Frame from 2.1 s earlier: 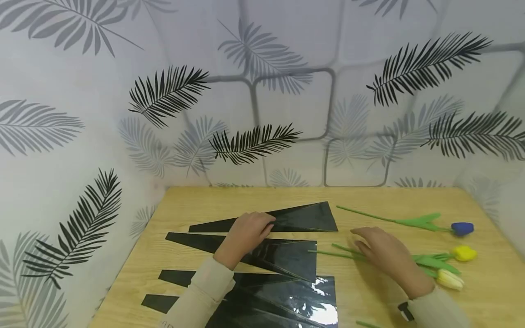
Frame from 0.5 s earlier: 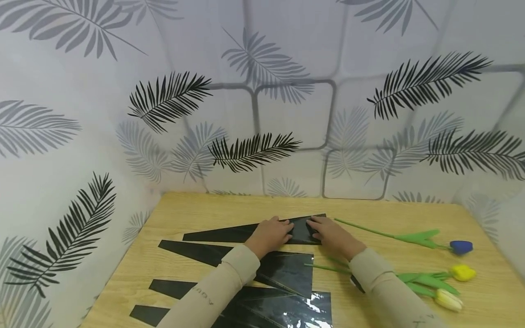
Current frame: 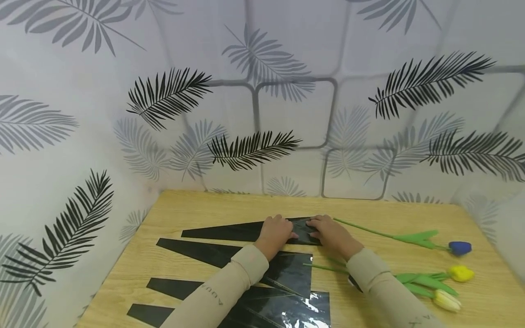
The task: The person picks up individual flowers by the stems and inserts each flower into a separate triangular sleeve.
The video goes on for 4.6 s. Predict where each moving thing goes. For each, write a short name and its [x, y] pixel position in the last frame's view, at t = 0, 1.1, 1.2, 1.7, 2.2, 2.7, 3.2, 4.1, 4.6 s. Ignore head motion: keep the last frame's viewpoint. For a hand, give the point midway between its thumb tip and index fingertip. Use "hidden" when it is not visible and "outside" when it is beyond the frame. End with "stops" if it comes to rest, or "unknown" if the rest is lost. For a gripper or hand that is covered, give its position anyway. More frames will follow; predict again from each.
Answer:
black triangular flower sleeve: [261, 231] [257, 228] [257, 225] [257, 231] [261, 227] [282, 228] [298, 244] stops
left hand: [290, 229] [296, 222] [298, 220] [302, 223] [298, 213] [301, 207] [311, 208] [319, 226] [318, 228]
right hand: [306, 223] [305, 225] [305, 224] [307, 225] [323, 197] [320, 207] [314, 203] [319, 214] [318, 216]

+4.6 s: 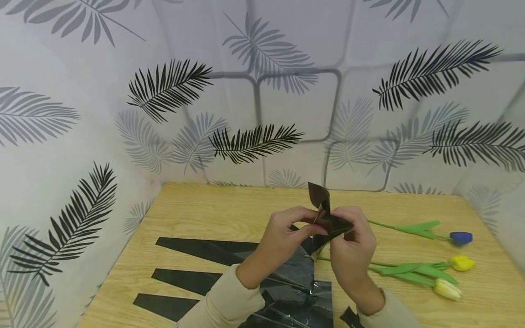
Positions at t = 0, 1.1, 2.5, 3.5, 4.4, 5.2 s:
black triangular flower sleeve: [314, 242] [317, 241] [319, 236] [317, 239] [310, 245] [306, 228]
left hand: [321, 221] [316, 219] [310, 214] [317, 215] [312, 219] [309, 223]
right hand: [322, 210] [322, 214] [336, 211] [338, 210] [343, 212] [341, 216]

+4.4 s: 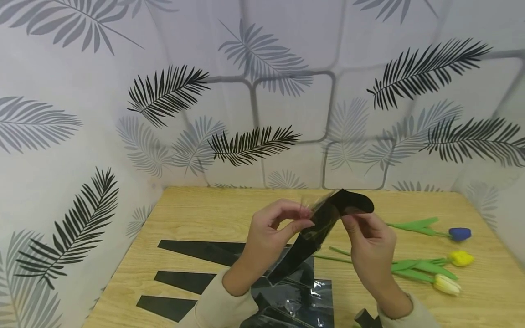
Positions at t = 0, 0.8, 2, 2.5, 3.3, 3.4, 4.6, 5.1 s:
black triangular flower sleeve: [307, 242] [302, 227] [302, 223] [305, 225] [307, 224] [306, 224] [280, 211] [275, 214]
blue tulip: [415, 226] [415, 226] [415, 226] [415, 223] [416, 222] [417, 222] [444, 198] [422, 210]
left hand: [308, 217] [305, 222] [300, 224] [302, 225] [305, 226] [304, 226] [284, 213] [284, 218]
right hand: [338, 210] [337, 214] [429, 226] [421, 226] [421, 226] [422, 226] [452, 202] [430, 209]

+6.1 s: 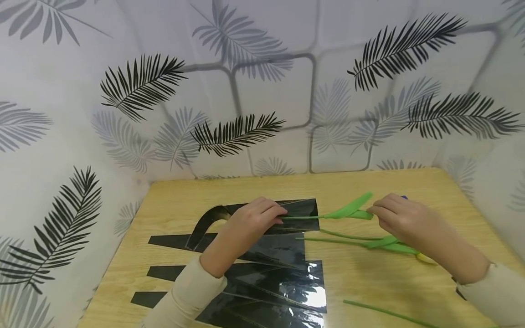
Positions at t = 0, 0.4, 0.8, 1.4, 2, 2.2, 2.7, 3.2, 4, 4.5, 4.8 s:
black triangular flower sleeve: [258, 215] [257, 218] [256, 224] [260, 227] [264, 231] [266, 233] [266, 238] [264, 239] [260, 242] [272, 244] [287, 237]
blue tulip: [339, 214] [327, 217] [316, 223] [304, 227] [303, 228] [303, 230] [308, 235] [314, 240] [307, 250] [307, 238] [310, 230]
left hand: [284, 214] [288, 217] [291, 220] [298, 222] [301, 225] [304, 227] [307, 230] [312, 233] [312, 235] [308, 226] [301, 218]
right hand: [367, 208] [353, 215] [344, 220] [334, 228] [333, 229] [332, 230] [329, 233] [324, 237] [319, 244] [330, 225] [354, 194]

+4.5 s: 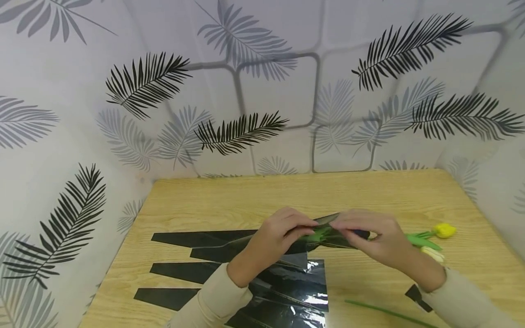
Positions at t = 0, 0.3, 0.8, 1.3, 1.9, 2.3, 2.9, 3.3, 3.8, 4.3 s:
black triangular flower sleeve: [275, 242] [290, 236] [294, 225] [292, 230] [300, 226] [305, 224] [310, 217] [311, 215] [311, 215] [293, 214]
blue tulip: [310, 237] [313, 229] [306, 216] [305, 217] [310, 212] [313, 208] [317, 201] [318, 195] [309, 207] [298, 209]
left hand: [311, 225] [304, 216] [295, 201] [295, 202] [293, 198] [290, 196] [290, 194] [290, 191] [292, 191] [298, 190]
right hand: [334, 224] [358, 193] [330, 211] [325, 200] [333, 195] [339, 195] [344, 190] [346, 185] [340, 186] [330, 199]

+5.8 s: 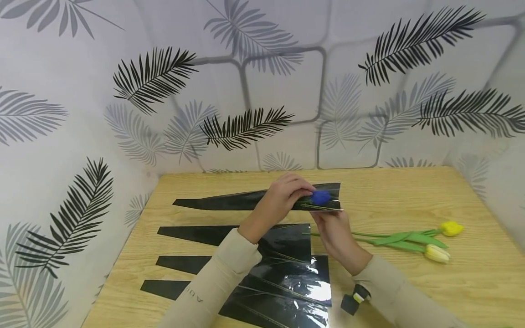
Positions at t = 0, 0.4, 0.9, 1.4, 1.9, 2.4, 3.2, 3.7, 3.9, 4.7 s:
blue tulip: [295, 201] [294, 199] [296, 197] [293, 197] [290, 200] [284, 202] [279, 200] stops
black triangular flower sleeve: [230, 236] [230, 236] [230, 236] [230, 236] [230, 236] [230, 236] [230, 236] [248, 231] [249, 231] [245, 226]
left hand: [309, 190] [307, 187] [311, 188] [307, 188] [305, 191] [292, 200] [282, 235] [282, 235] [282, 235] [282, 227]
right hand: [313, 196] [312, 193] [315, 194] [309, 205] [297, 223] [286, 235] [288, 234] [289, 236] [290, 236] [290, 218]

